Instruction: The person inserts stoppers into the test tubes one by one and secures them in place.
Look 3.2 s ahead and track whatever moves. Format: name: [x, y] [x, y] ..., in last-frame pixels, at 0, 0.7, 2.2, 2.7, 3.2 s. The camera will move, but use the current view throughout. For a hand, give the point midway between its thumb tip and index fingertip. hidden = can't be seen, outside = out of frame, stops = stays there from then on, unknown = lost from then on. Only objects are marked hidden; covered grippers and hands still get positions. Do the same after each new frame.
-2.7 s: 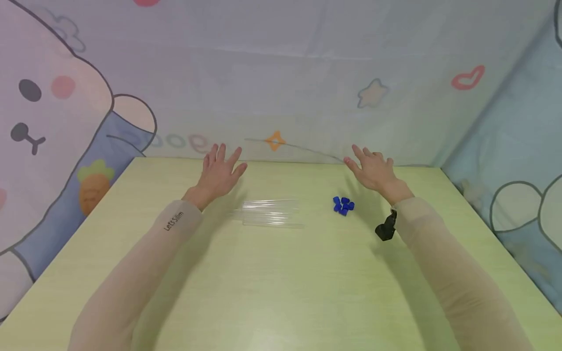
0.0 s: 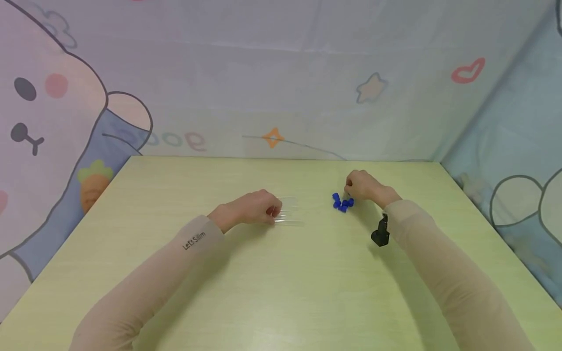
clear test tube: [274, 222] [276, 222] [271, 201] [274, 183] [275, 180]
blue stopper: [348, 188] [347, 187] [350, 187] [347, 181] [342, 177]
left hand: [271, 218] [274, 219] [273, 202] [274, 187] [275, 185]
right hand: [340, 189] [339, 187] [345, 186] [343, 180] [337, 177]

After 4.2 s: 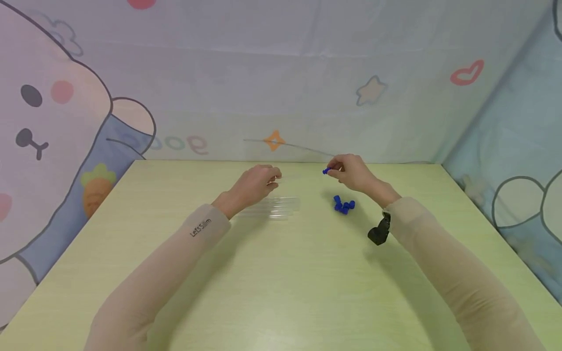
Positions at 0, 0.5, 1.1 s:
blue stopper: [326, 172] [318, 171] [311, 174]
right hand: [323, 172] [316, 172] [310, 176]

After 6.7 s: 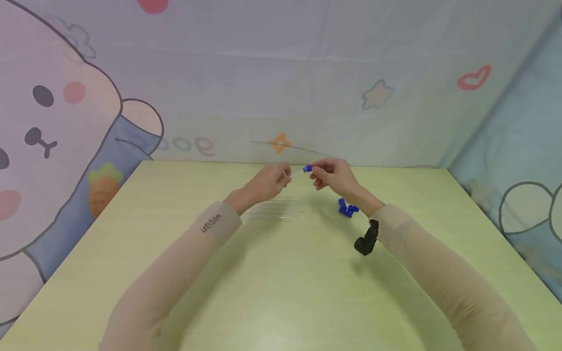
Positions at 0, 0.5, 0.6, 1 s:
clear test tube: [284, 176] [254, 169] [246, 170] [220, 170]
blue stopper: [307, 169] [267, 154] [260, 155] [232, 156]
left hand: [288, 178] [257, 171] [250, 171] [226, 173]
right hand: [308, 169] [324, 171] [328, 173] [344, 176]

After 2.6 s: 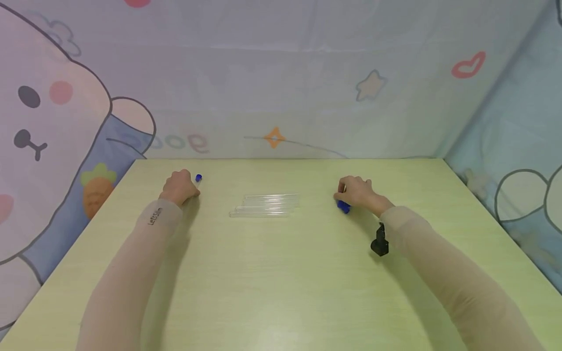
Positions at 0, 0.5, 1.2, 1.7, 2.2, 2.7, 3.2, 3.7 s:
clear test tube: [260, 214] [260, 214] [260, 214] [260, 214] [260, 214] [264, 214] [267, 206] [272, 192]
blue stopper: [336, 196] [342, 190] [342, 187] [344, 184] [345, 180] [344, 178] [341, 174] [332, 168]
left hand: [197, 187] [203, 182] [245, 187] [266, 206] [267, 210] [267, 212] [265, 208] [270, 194]
right hand: [332, 194] [337, 189] [337, 186] [338, 184] [339, 180] [338, 179] [336, 174] [328, 168]

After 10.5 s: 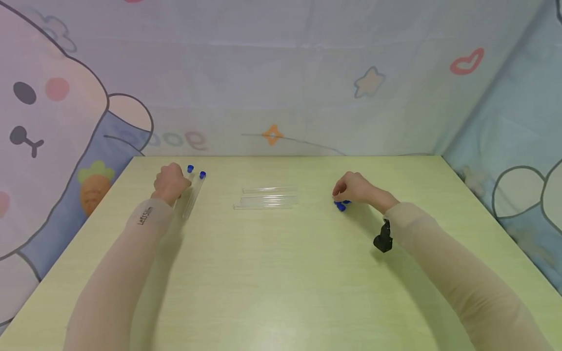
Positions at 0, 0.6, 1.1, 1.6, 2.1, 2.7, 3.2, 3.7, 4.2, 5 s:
clear test tube: [270, 189] [270, 189] [270, 189] [270, 189] [270, 189] [270, 189] [270, 189] [270, 189] [271, 186] [270, 174]
left hand: [188, 184] [190, 187] [189, 188] [187, 185] [191, 179] [221, 167] [253, 174] [269, 185] [269, 186] [269, 175]

